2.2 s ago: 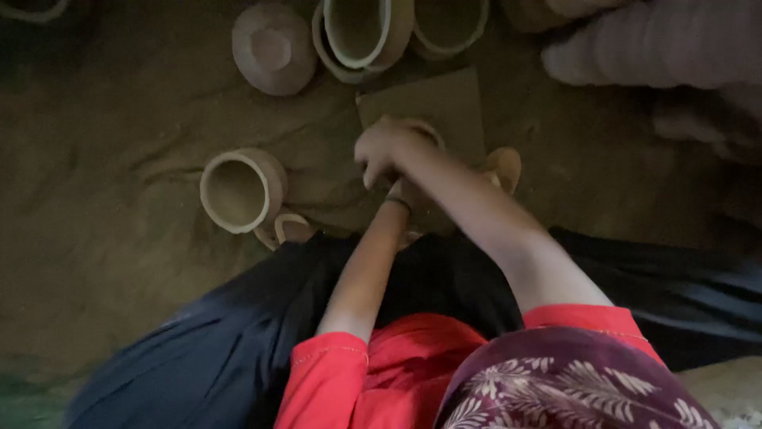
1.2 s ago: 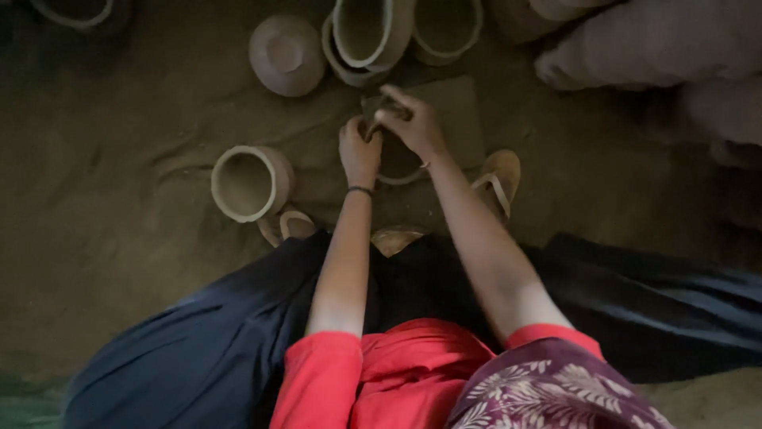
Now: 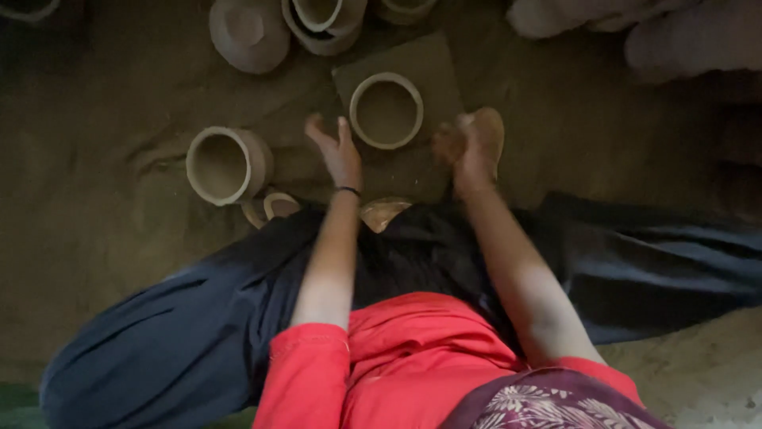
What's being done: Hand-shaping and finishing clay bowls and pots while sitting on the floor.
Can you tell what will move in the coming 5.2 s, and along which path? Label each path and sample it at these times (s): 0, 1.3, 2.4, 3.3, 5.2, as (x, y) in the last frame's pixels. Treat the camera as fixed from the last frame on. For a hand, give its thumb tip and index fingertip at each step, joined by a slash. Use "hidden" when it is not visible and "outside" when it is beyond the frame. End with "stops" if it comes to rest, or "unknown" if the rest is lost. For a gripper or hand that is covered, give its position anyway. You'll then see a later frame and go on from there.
tan clay bowl: (386, 111) (464, 208) (410, 106) (756, 86) (760, 38)
left hand: (340, 120)/(315, 115) (440, 144)/(434, 189) (338, 89)/(374, 71) unknown
right hand: (471, 118)/(457, 118) (483, 202)/(481, 152) (470, 132)/(446, 120) outside/(745, 97) (703, 68)/(696, 74)

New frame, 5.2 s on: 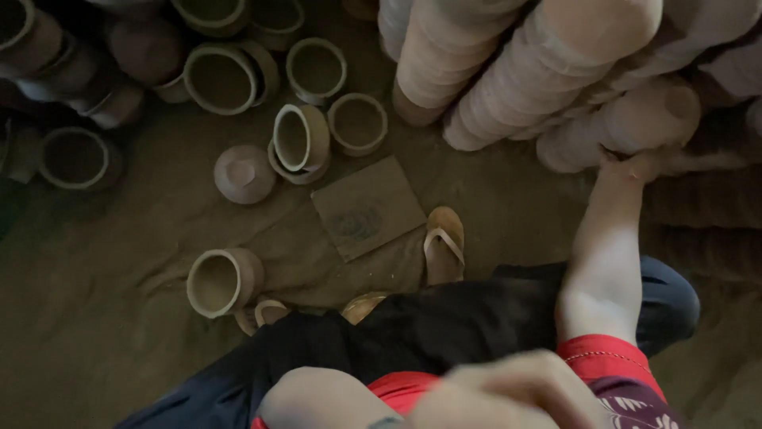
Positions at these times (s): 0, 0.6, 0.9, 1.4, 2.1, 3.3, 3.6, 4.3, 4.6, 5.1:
tan clay bowl: (650, 118) (664, 121) (664, 126) hidden hidden hidden hidden hidden hidden hidden
clay bowl with raised seam: (224, 282) (224, 282) (224, 282) (224, 282) (224, 282) (325, 255) (341, 252) (245, 262) (291, 273) (312, 275)
round-rimmed clay bowl: hidden hidden hidden hidden hidden (243, 269) (246, 264) (248, 274) (250, 281) (256, 302)
left hand: outside (437, 404)/(462, 425) (424, 381)/(440, 391) unknown
right hand: (613, 144)/(617, 147) (597, 249)/(613, 247) (575, 207)/(598, 204) (422, 207)/(443, 188) (363, 234)/(364, 222) (372, 216)/(363, 224) (377, 212)/(371, 217) (311, 214)/(311, 211) (322, 211)/(310, 215) (340, 236)/(338, 219)

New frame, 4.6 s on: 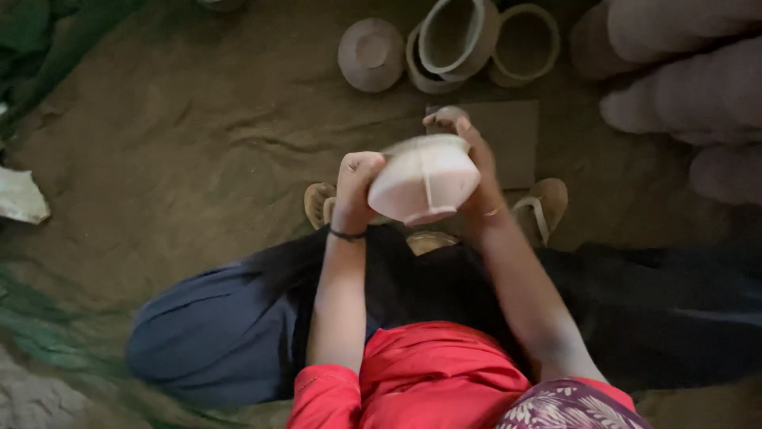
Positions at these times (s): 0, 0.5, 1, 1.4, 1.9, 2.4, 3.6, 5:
clay bowl with raised seam: (424, 179) (486, 194) (624, 239) (613, 225) (586, 215) (585, 280) (624, 250) (597, 252)
round-rimmed clay bowl: (355, 170) (411, 203) stops
metal ring scraper: hidden (639, 165) (656, 277) (619, 189) (645, 221) (640, 306) (630, 261) (599, 180)
left hand: (363, 155)/(381, 169) (387, 190)/(467, 164) (521, 299)/(558, 228) (543, 301)/(550, 269) (474, 261)/(506, 225) (514, 352)/(536, 329) (507, 271)/(556, 193) (517, 298)/(546, 278)
right hand: (462, 120)/(438, 118) (581, 163)/(581, 139) (616, 312)/(635, 269) (621, 210)/(615, 143) (618, 221)/(648, 152) (604, 339)/(621, 305) (581, 285)/(591, 247) (620, 176)/(579, 150)

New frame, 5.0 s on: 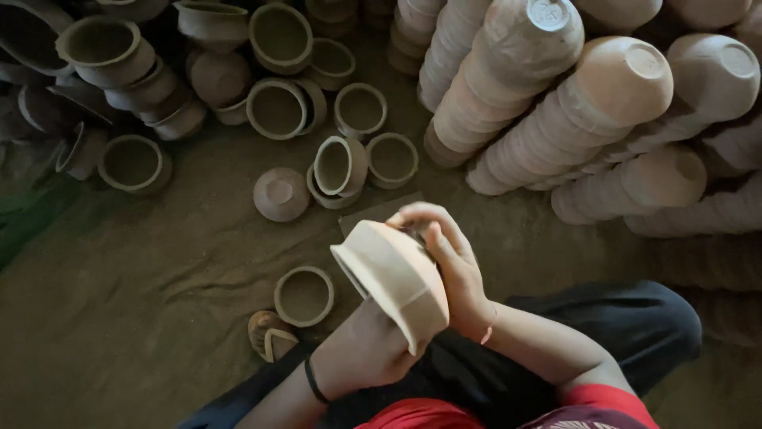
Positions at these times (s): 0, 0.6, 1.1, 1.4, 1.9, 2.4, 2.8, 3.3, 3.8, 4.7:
clay bowl with raised seam: (392, 284) (371, 269) (364, 282) (368, 292) (374, 319) (383, 261) (386, 248) (374, 270) (360, 277) (397, 288)
metal ring scraper: (421, 234) (430, 260) (438, 286) (434, 295) (422, 303) hidden hidden hidden (423, 298) hidden
left hand: (424, 345)/(437, 319) (383, 322)/(400, 279) (311, 313)/(378, 254) (366, 357)/(408, 320) (427, 394)/(444, 347) (412, 339)/(414, 289) (413, 318)/(413, 281) (405, 333)/(408, 295) (292, 289)/(348, 245) (433, 363)/(436, 340)
right hand: (429, 227)/(403, 218) (417, 242)/(407, 226) (427, 316)/(407, 301) (425, 331)/(408, 315) (435, 321)/(410, 296) (398, 216)/(370, 211) (395, 228)/(367, 219) (396, 218)/(371, 198) (407, 357)/(403, 295) (413, 224)/(381, 205)

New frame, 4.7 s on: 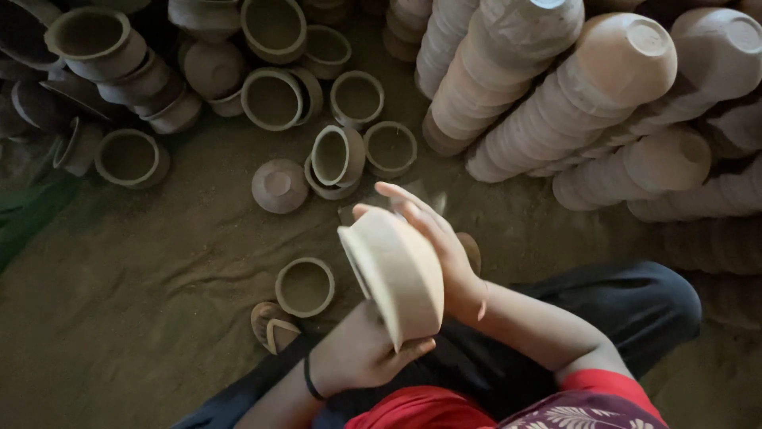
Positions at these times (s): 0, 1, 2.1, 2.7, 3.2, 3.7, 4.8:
clay bowl with raised seam: (394, 274) (364, 277) (392, 242) (353, 240) (367, 266) (369, 258) (386, 255)
metal ring scraper: hidden (430, 292) hidden (452, 200) (446, 280) (426, 262) hidden
left hand: (429, 349)/(432, 327) (391, 343)/(422, 313) (389, 308)/(388, 288) (279, 233)/(319, 209) (307, 256)/(352, 237) (316, 248)/(349, 244) (371, 230)/(381, 252)
right hand: (411, 208)/(378, 190) (417, 316)/(400, 274) (414, 187)/(383, 172) (482, 198)/(445, 167) (419, 290)/(429, 253) (396, 286)/(405, 244) (377, 307)/(377, 298)

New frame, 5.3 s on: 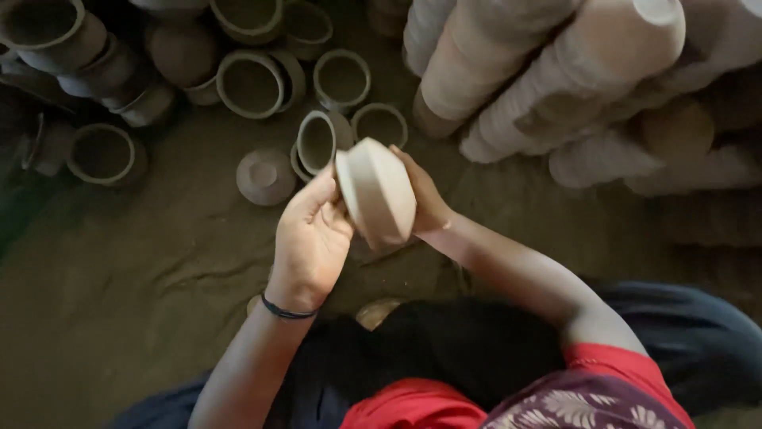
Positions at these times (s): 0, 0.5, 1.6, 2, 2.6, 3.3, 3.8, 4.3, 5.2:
clay bowl with raised seam: (376, 194) (315, 193) (415, 212) (395, 218) (370, 262) (371, 232) (383, 226) (394, 219) (364, 218)
metal ring scraper: hidden (408, 194) (453, 215) (468, 223) (414, 290) (423, 272) (426, 258) (457, 236) hidden
left hand: (326, 181)/(348, 157) (229, 188)/(266, 168) (360, 191)/(386, 191) (329, 192)/(359, 189) (370, 214)/(384, 232) (322, 194)/(355, 198) (328, 222)/(358, 212) (322, 198)/(364, 185) (356, 229)/(369, 237)
right hand: (396, 147)/(372, 156) (378, 181)/(396, 131) (459, 167)/(425, 167) (443, 230)/(458, 191) (392, 291)/(402, 279) (401, 275)/(407, 249) (405, 267)/(414, 227) (410, 232)/(415, 212) (372, 217)/(363, 179)

